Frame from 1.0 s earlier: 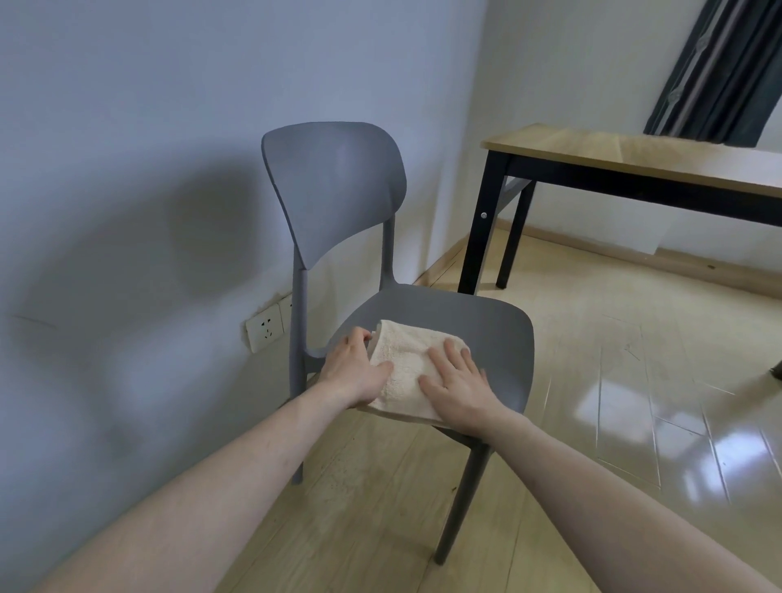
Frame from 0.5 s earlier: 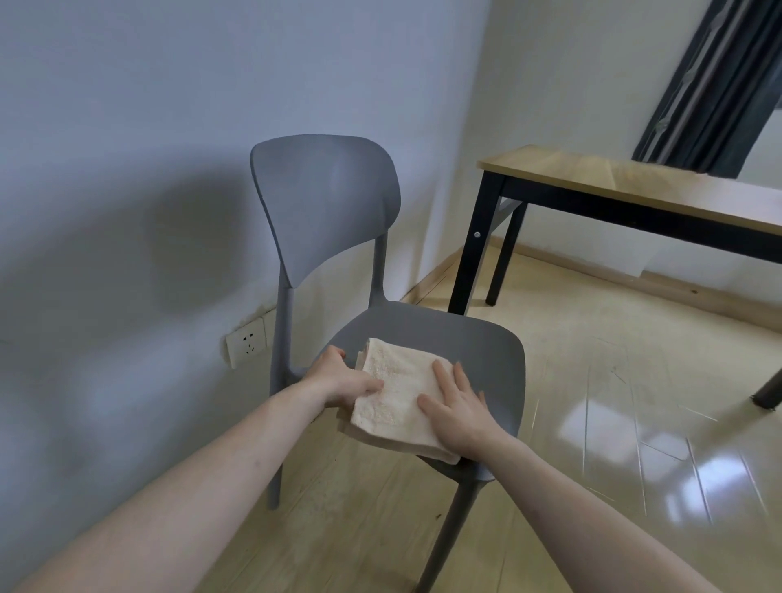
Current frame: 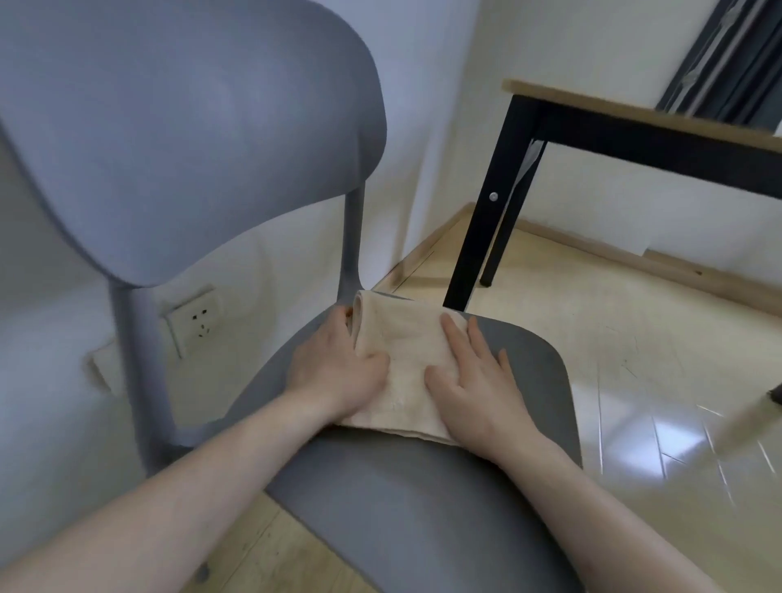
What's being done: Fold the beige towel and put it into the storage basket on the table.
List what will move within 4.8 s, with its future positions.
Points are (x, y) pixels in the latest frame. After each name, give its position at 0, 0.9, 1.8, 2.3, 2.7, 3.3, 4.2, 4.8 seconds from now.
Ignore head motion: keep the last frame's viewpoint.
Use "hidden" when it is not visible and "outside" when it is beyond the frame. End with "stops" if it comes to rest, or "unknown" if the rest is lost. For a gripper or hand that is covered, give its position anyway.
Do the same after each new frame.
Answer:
folded beige towel: (407, 364) hidden hidden outside outside outside outside outside

